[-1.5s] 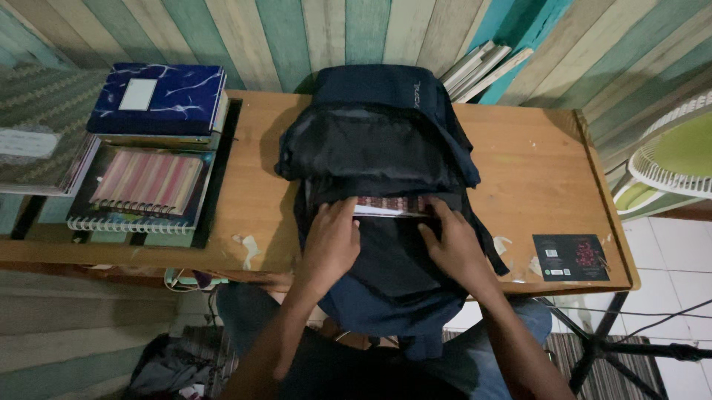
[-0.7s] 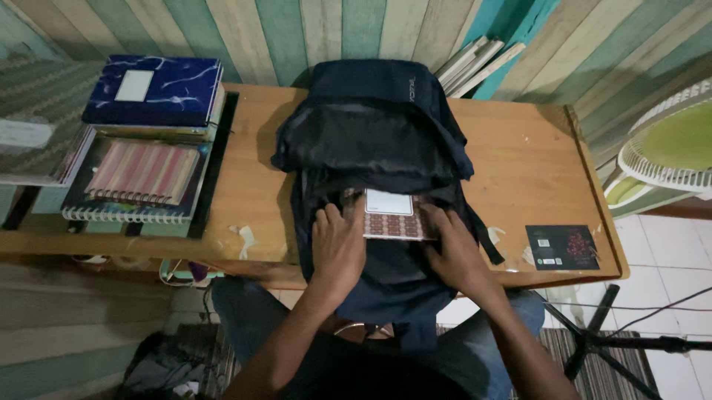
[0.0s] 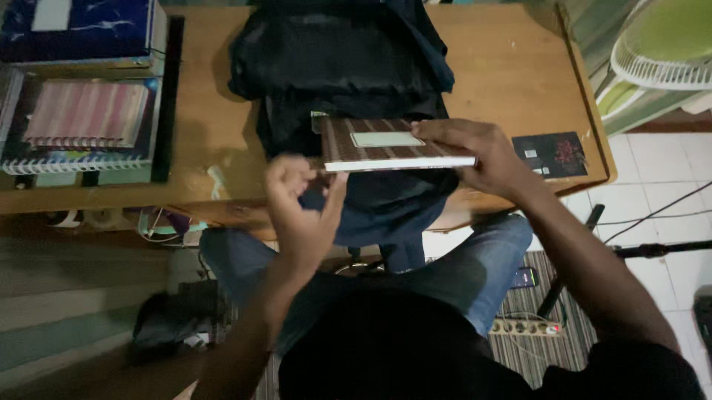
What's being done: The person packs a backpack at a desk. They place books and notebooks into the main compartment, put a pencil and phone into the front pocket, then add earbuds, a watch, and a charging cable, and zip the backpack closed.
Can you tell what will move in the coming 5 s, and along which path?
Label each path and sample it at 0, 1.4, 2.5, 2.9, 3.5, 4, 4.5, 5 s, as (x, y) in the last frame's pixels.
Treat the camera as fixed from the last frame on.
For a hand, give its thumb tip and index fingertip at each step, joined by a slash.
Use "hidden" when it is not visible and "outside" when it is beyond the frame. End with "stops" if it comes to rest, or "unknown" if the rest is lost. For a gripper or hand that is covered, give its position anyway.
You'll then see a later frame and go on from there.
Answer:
brown patterned hardcover notebook: (392, 144) (330, 95) (336, 70) (277, 38) outside outside outside (77, 14)
left hand: (345, 180)/(309, 156) (316, 153)/(307, 136) (325, 138)/(314, 113) (263, 108)/(250, 83) (76, 36)/(57, 38) outside (13, 29)/outside (31, 44)/(4, 44)
right hand: (433, 155)/(417, 131) (423, 103)/(444, 36) (433, 79)/(420, 91) (381, 85)/(372, 73) outside outside outside (124, 9)/outside

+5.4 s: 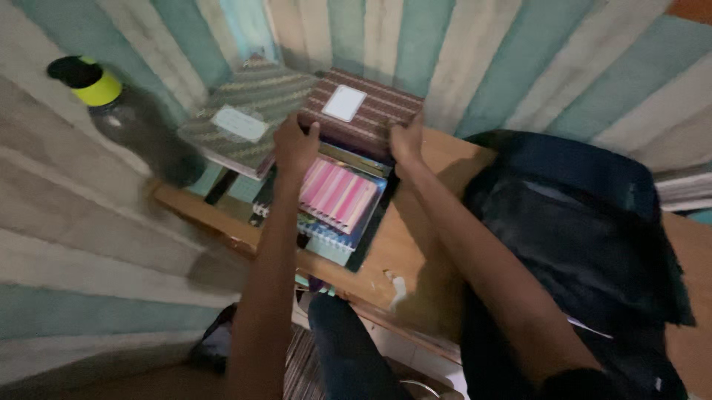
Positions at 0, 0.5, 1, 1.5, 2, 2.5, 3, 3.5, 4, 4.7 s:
brown patterned hardcover notebook: (362, 111) (382, 140) stops
colorful panda notebook: (590, 328) (590, 328) (584, 311) (585, 302) (628, 339) (653, 298) (598, 258) (482, 191) (387, 90) (361, 107)
left hand: (318, 121)/(299, 108) (481, 216)/(478, 199) (520, 317)/(545, 287) (531, 292)/(550, 275) (595, 351)/(613, 334) outside/(623, 324) (536, 299)/(544, 277) (423, 213)/(418, 189) (356, 96)/(336, 95) (354, 118)/(336, 128)
right hand: (391, 118)/(405, 91) (525, 217)/(521, 183) (605, 371)/(595, 336) (588, 338)/(595, 302) (632, 367)/(634, 331) (676, 342)/(681, 317) (598, 333)/(619, 287) (530, 263)/(539, 221) (424, 117)/(439, 93) (422, 134)/(431, 118)

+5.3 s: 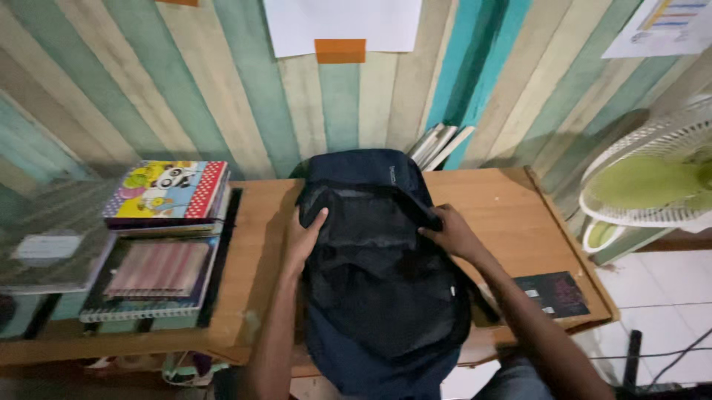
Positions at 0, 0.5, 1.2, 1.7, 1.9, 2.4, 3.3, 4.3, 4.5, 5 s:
navy blue backpack: (380, 267) (405, 265) (404, 262) (424, 276) (419, 272) (408, 258) (404, 254) (410, 256) (413, 259) (406, 266)
left hand: (327, 206)/(309, 199) (342, 216)/(330, 206) (354, 347)/(357, 328) (438, 202)/(438, 197) (434, 195)/(436, 177) (435, 189)/(435, 185) (435, 193)/(435, 191) (437, 254)/(438, 235) (440, 246)/(440, 233) (441, 250)/(432, 248)
right hand: (418, 231)/(421, 214) (457, 235)/(449, 215) (503, 308)/(477, 291) (448, 168)/(442, 162) (441, 181)/(436, 171) (439, 197)/(436, 192) (451, 205)/(449, 205) (450, 246)/(450, 247) (450, 246)/(450, 247) (445, 248)/(440, 239)

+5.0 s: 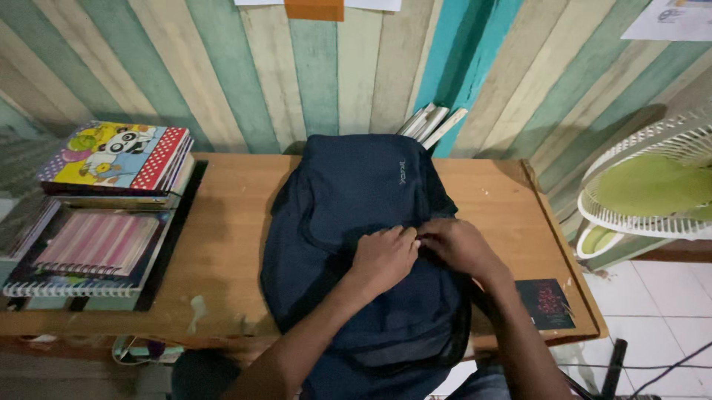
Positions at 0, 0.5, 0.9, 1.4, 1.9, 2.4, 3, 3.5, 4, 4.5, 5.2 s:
left hand: (417, 243)/(408, 241) (332, 242)/(322, 247) (324, 241)/(317, 241) (307, 215)/(302, 213) (308, 179)/(306, 177) (316, 237)/(324, 226) (312, 174)/(306, 178) (335, 190)/(331, 165) (334, 202)/(337, 177) (331, 189)/(335, 178) (332, 183)/(334, 173)
right hand: (422, 242)/(419, 232) (441, 233)/(435, 222) (353, 251)/(370, 223) (331, 247)/(340, 243) (332, 258)/(340, 250) (447, 240)/(424, 226) (447, 174)/(445, 168) (400, 181)/(403, 159) (399, 184)/(397, 166) (342, 222)/(338, 203) (349, 208)/(340, 186)

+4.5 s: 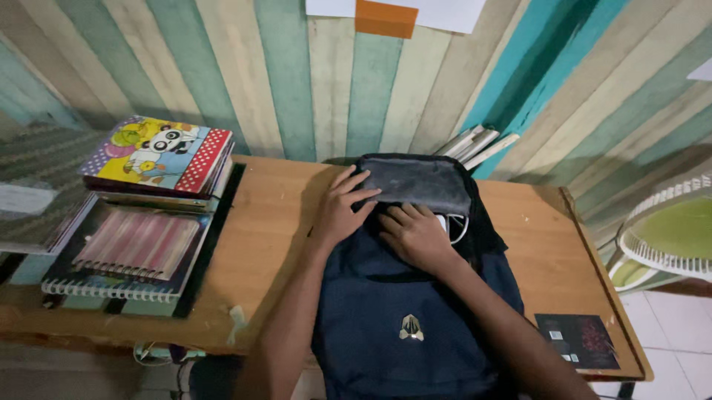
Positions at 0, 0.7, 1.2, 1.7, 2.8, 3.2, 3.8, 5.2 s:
black wallet: hidden hidden hidden hidden (403, 193) (407, 198) (411, 208) (264, 184)
left hand: (374, 202)/(379, 192) (374, 196)/(377, 185) (369, 195)/(375, 182) (369, 193)/(374, 180) (375, 207)/(384, 183) (365, 197)/(390, 179) (383, 206)/(393, 200) (260, 197)/(260, 218)
right hand: (385, 237)/(383, 218) (387, 222)/(380, 199) (387, 216)/(386, 199) (388, 210)/(388, 198) (422, 197)/(427, 174) (410, 216)/(426, 177) (425, 222)/(422, 215) (270, 211)/(258, 160)

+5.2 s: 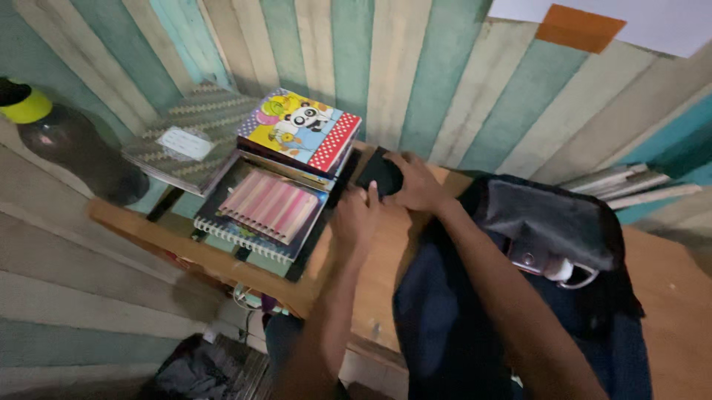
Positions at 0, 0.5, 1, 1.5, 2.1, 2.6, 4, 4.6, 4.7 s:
navy blue backpack: (523, 306) (523, 306) (523, 306) (523, 306) (523, 306) (510, 324) (516, 330) stops
phone in red-edged case: (527, 258) (527, 258) (527, 258) hidden hidden (520, 260) (512, 259) (525, 255) (529, 268)
left hand: (375, 186)/(368, 205) (370, 191)/(366, 204) (374, 188)/(369, 199) (396, 194)/(384, 212) (529, 258)/(516, 255) (515, 271)/(518, 246) (488, 262)/(484, 230) (488, 228)/(490, 212) (506, 233)/(498, 201)
right hand: (380, 201)/(381, 150) (369, 200)/(362, 157) (380, 200)/(377, 146) (516, 239)/(513, 213) (552, 263)/(551, 245) (544, 270)/(534, 251) (559, 263)/(569, 236) (533, 283)/(527, 249) (531, 292)/(530, 260)

